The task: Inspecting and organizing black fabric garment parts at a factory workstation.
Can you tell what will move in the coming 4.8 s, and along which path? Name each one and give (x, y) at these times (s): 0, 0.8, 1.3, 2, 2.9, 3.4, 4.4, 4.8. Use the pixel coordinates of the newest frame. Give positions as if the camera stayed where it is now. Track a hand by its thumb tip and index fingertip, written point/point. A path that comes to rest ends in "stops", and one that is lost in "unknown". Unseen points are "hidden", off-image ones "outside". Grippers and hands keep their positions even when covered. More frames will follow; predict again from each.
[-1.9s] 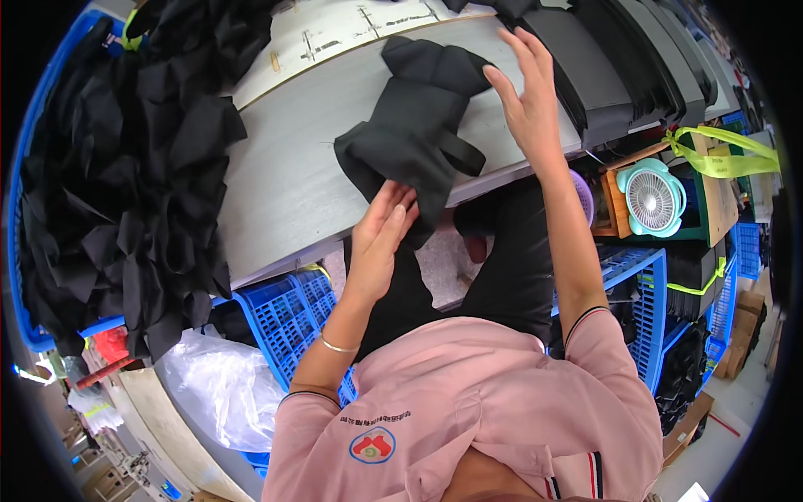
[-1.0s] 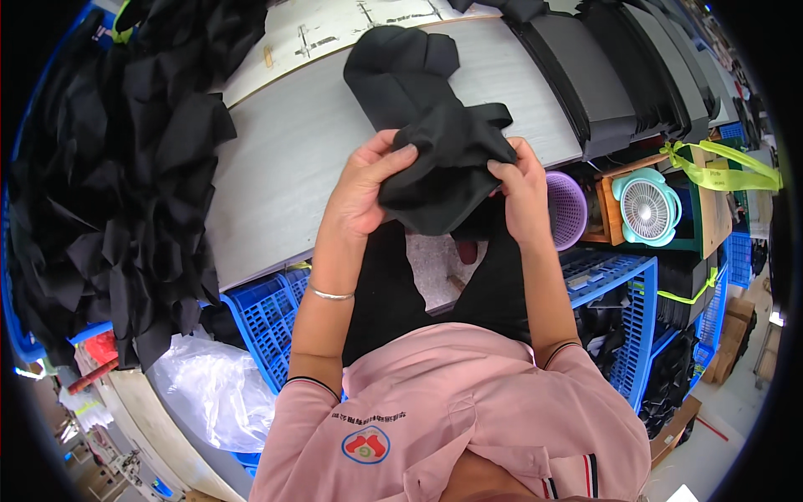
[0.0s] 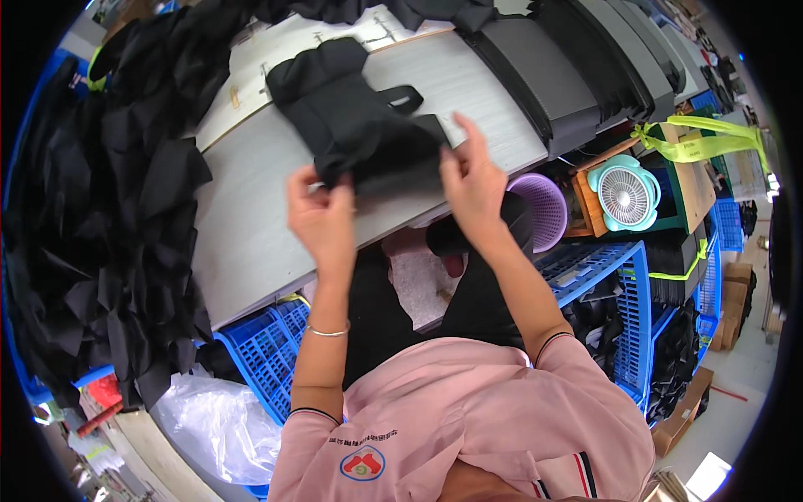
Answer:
black fabric sleeve with loop: (351, 119) (364, 126) (364, 126) (364, 126) (399, 133) (428, 129) (435, 145) (435, 148)
dark gray insert panel: (545, 78) (542, 85) (497, 252) (473, 235) (464, 221) (455, 270) (464, 251) hidden
left hand: (353, 174)/(333, 169) (446, 233)/(454, 208) (489, 254)/(519, 233) (417, 253)/(403, 223) (442, 252)/(466, 238) (429, 226)/(395, 183) (436, 238)/(451, 193) (434, 246)/(446, 201)
right hand: (446, 154)/(464, 118) (538, 143)/(542, 148) (507, 310)/(504, 309) (496, 286)/(491, 254) (429, 220)/(427, 204) (469, 187)/(452, 177) (475, 178)/(447, 170) (472, 179)/(442, 179)

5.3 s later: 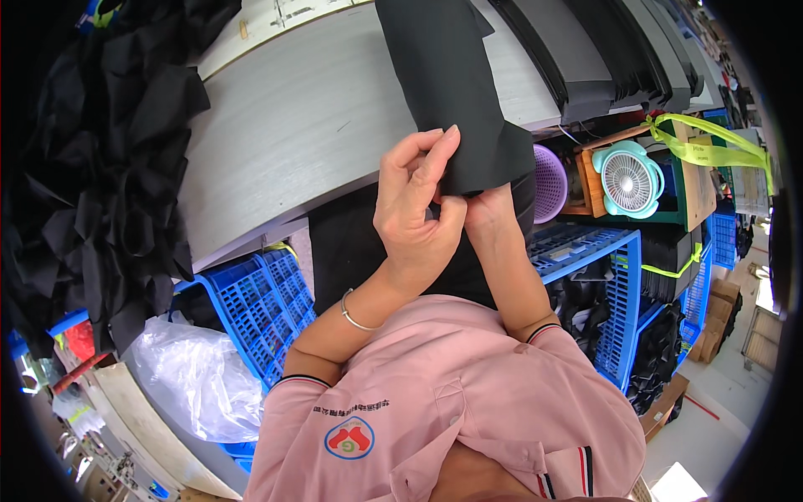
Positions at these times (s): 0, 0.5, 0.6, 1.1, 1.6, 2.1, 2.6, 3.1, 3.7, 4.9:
black fabric sleeve with loop: (449, 94) (433, 97) (428, 98) (445, 89) (450, 106) (419, 175) (438, 205) (435, 208) (427, 208) (431, 186)
left hand: (440, 187)/(455, 133) (377, 181)/(370, 149) (381, 183)/(376, 156) (431, 192)/(437, 195) (404, 208)/(385, 183) (383, 178)/(395, 164) (386, 202)/(400, 182) (427, 208)/(417, 182) (398, 196)/(408, 182) (405, 182)/(403, 167)
right hand: (489, 130)/(456, 124) (427, 156)/(426, 130) (429, 168)/(424, 142) (418, 194)/(419, 166) (415, 185)/(416, 169) (425, 280)/(429, 274) (478, 210)/(469, 199) (464, 187)/(471, 174) (454, 182)/(446, 169) (449, 156)/(443, 154)

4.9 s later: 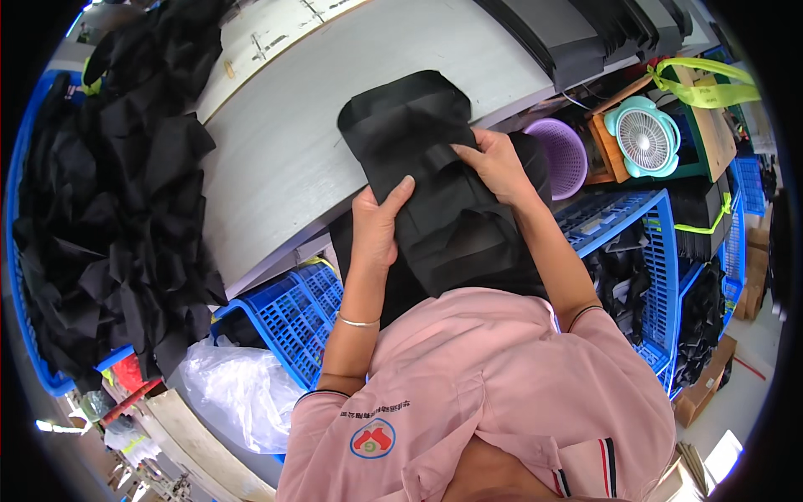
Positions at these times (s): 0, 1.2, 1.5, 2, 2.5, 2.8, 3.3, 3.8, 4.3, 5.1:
black fabric sleeve with loop: (433, 182) (613, 271) (636, 324) hidden hidden hidden hidden hidden hidden hidden
black fabric sleeve with loop: hidden hidden hidden (176, 152) (206, 132) (358, 131) (356, 132) (421, 144) (447, 167) (335, 190)
left hand: (408, 183)/(406, 168) (408, 191)/(412, 181) (408, 186)/(409, 176) (282, 111)/(270, 96) (197, 153)/(186, 149) (300, 131)/(309, 132) (432, 186)/(387, 129) (491, 224)/(500, 197) (509, 237)/(513, 228) (251, 115)/(278, 127)
right hand: (447, 149)/(442, 147) (620, 299)/(618, 288) (639, 341)/(639, 339) (514, 152)/(524, 123) (468, 136)/(469, 98) (416, 149)/(428, 102) (418, 172)/(423, 179) (424, 191)/(412, 166) (390, 147)/(382, 129) (432, 246)/(409, 219)

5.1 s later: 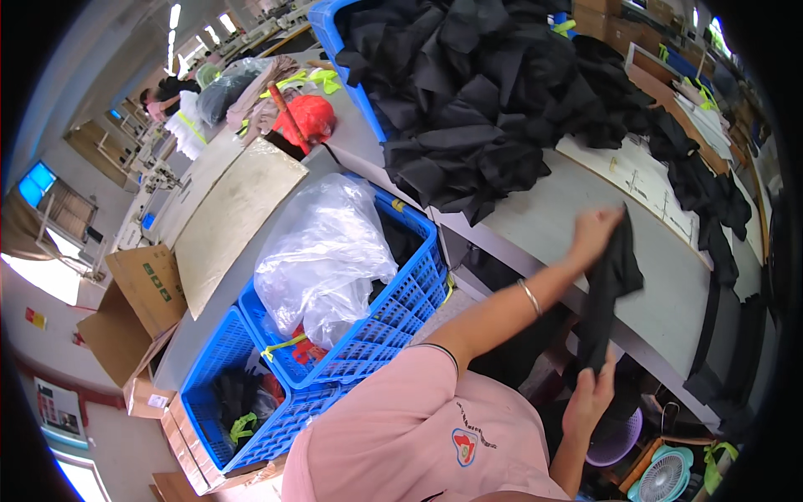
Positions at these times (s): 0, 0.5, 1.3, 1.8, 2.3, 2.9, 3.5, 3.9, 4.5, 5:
black fabric sleeve with loop: (609, 289) (610, 339) (562, 385) (552, 352) (538, 329) (590, 331) (603, 300) (597, 302) (647, 268) (647, 268)
left hand: (625, 213)/(620, 233) (625, 326)/(623, 319) (568, 331)/(574, 341) (637, 311)/(637, 294) (601, 270)/(600, 270) (577, 280)/(588, 283) (591, 287)/(611, 288) (583, 281)/(603, 289) (606, 285)/(613, 280) (582, 399)/(571, 388)
right hand: (590, 366)/(599, 342) (618, 333)/(662, 323) (604, 339)/(604, 331) (518, 351)/(515, 349) (597, 325)/(610, 318) (661, 316)/(655, 314) (639, 323)/(671, 305) (624, 335)/(636, 326) (674, 310)/(683, 305) (645, 297)/(659, 293)

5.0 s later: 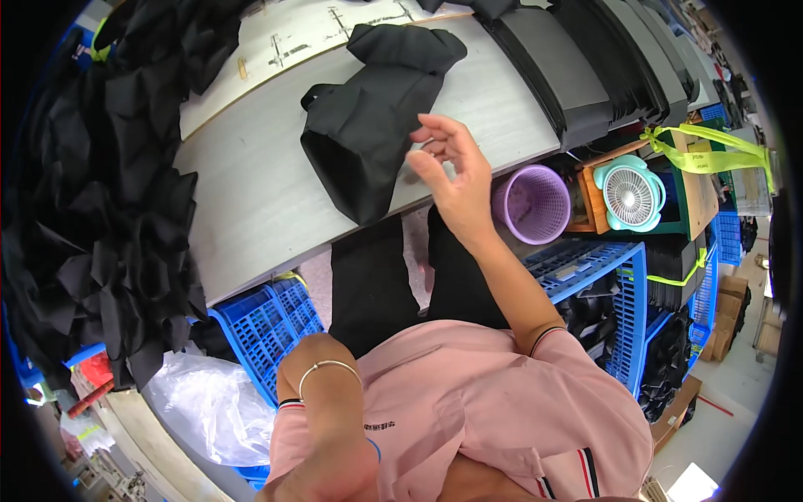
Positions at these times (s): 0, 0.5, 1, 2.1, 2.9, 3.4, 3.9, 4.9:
black fabric sleeve with loop: (374, 119) (398, 127) (430, 143) (370, 117) (380, 104) (382, 112) (393, 116) (393, 116)
dark gray insert panel: (560, 70) (560, 70) (560, 70) (560, 70) (560, 70) (558, 57) (527, 150) (492, 209)
left hand: outside (290, 192)/(293, 157) (379, 156)/(401, 143) (339, 186)/(324, 154) (381, 106)/(367, 86) (357, 189)/(338, 156) (472, 204)/(486, 197) (446, 213)/(433, 178)
right hand: (405, 155)/(421, 122) (447, 170)/(425, 139) (485, 172)/(458, 145) (450, 143)/(456, 127) (520, 115)/(536, 124) (563, 79)/(564, 82) (506, 216)/(512, 212) (508, 256)/(502, 226)

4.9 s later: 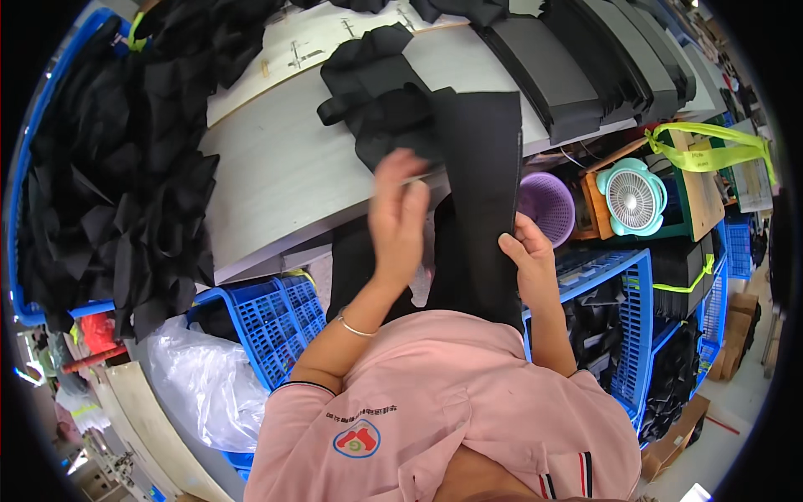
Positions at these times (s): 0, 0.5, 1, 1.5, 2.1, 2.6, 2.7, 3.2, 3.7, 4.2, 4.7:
black fabric sleeve with loop: (380, 100) (373, 86) (367, 86) (423, 116) (469, 115) (466, 113) (463, 119) (458, 125) (457, 119) (430, 114) (413, 116)
dark gray insert panel: (483, 195) (461, 188) (410, 150) (457, 172) (468, 221) (475, 215) (475, 218) hidden hidden hidden hidden
left hand: (435, 190)/(424, 161) (385, 151)/(373, 143) (368, 140)/(367, 127) (425, 199)/(445, 177) (449, 218)/(425, 165) (446, 185)/(458, 152) (446, 193)/(461, 156) (451, 202)/(455, 168) (418, 209)/(408, 165) (396, 200)/(399, 181) (433, 224)/(440, 226)
right hand: (498, 238)/(493, 212) (484, 212)/(481, 195) (466, 214)/(458, 177) (460, 204)/(458, 177) (487, 149)/(473, 138) (488, 151)/(475, 137) (488, 152)/(475, 140) (486, 155)/(470, 147) (460, 157)/(459, 137) (410, 190)/(408, 167) (401, 198)/(391, 173)

